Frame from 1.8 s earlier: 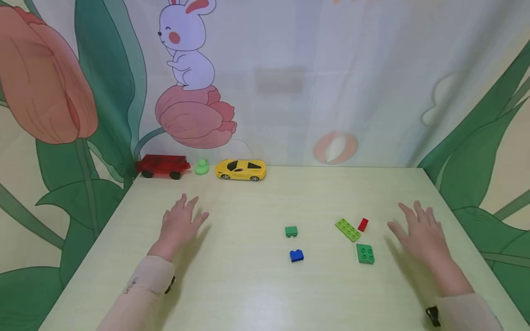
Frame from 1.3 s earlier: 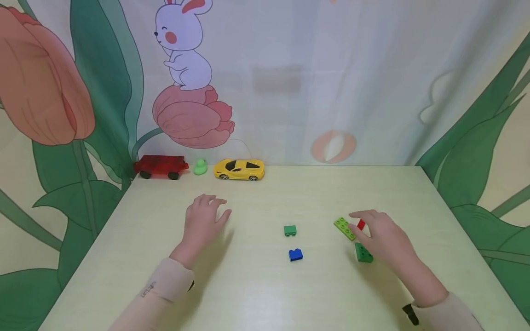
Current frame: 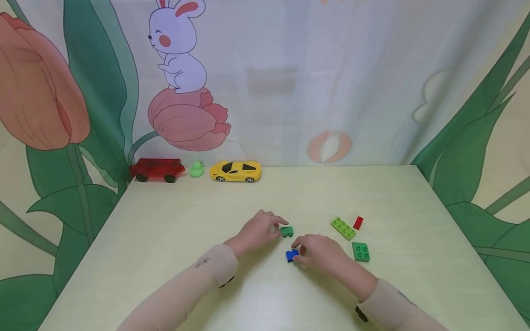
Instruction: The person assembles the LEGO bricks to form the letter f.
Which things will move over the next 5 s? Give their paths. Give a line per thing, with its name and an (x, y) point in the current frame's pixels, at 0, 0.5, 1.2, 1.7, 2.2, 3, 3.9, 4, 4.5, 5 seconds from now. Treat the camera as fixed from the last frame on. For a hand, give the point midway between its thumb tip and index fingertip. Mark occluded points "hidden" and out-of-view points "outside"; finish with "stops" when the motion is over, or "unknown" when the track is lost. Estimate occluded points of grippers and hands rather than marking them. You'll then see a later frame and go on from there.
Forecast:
small green brick: (287, 232) (286, 232) (287, 230) (286, 227) (285, 229) (277, 235) stops
small blue brick: (292, 256) (292, 255) (297, 259) (298, 261) (300, 252) (291, 231) (282, 226) (280, 227) (277, 229) (277, 230)
left hand: (284, 224) (285, 227) (286, 226) (284, 223) (283, 225) (275, 230) stops
right hand: (291, 248) (289, 248) (294, 252) (296, 256) (297, 246) (290, 228) (280, 224) (279, 224) stops

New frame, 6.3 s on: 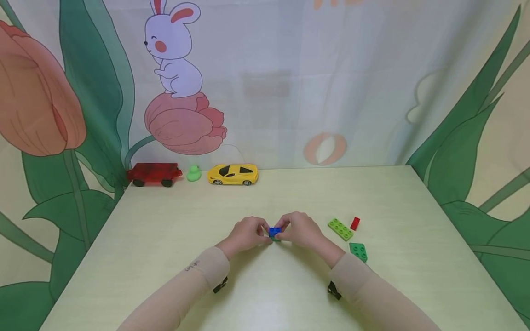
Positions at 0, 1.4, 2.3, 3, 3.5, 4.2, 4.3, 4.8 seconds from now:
right hand: (275, 229) (276, 231) (288, 223) (314, 222) (331, 223) (335, 225) stops

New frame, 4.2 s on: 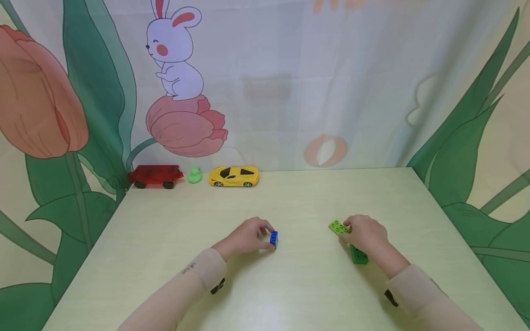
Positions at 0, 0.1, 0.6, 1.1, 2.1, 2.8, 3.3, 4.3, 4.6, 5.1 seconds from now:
long lime green plate: (339, 229) (339, 229) (336, 232) (336, 232) (322, 218) (301, 217) (287, 220) (278, 230) stops
right hand: (335, 227) (335, 227) (334, 230) (335, 231) (323, 217) (302, 216) (290, 219) (281, 228) stops

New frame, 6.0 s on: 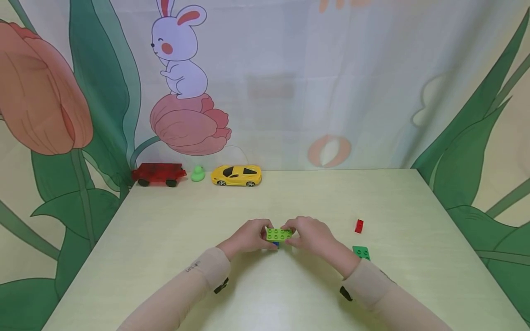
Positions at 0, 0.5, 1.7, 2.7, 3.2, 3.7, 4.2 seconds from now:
small red brick: (359, 226) (359, 226) (359, 226) (359, 225) (357, 222) (345, 211) (331, 207)
right hand: (282, 231) (288, 226) (348, 217) (350, 221) (349, 218) (339, 209) (326, 205)

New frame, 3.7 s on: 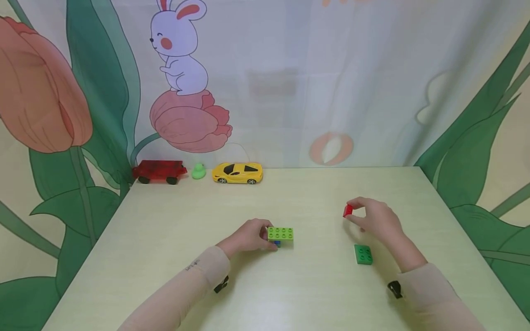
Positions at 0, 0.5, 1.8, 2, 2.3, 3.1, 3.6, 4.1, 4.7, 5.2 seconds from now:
small red brick: (348, 211) (334, 206) (300, 215) (294, 218) (287, 222) (278, 227) stops
right hand: (341, 208) (328, 204) (295, 212) (290, 215) (283, 218) (275, 224) stops

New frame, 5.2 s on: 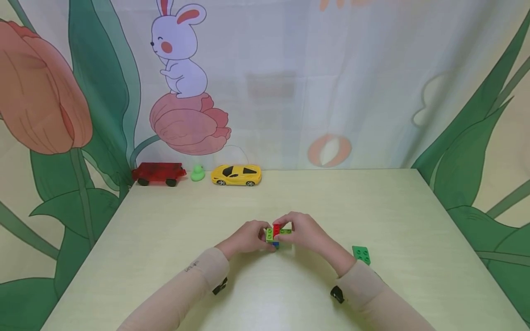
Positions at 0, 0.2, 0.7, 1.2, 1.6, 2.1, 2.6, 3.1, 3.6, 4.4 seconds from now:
right hand: (274, 227) (274, 227) (273, 227) (273, 227) (273, 227) (275, 229) (290, 223) (319, 225) (347, 233) (350, 242)

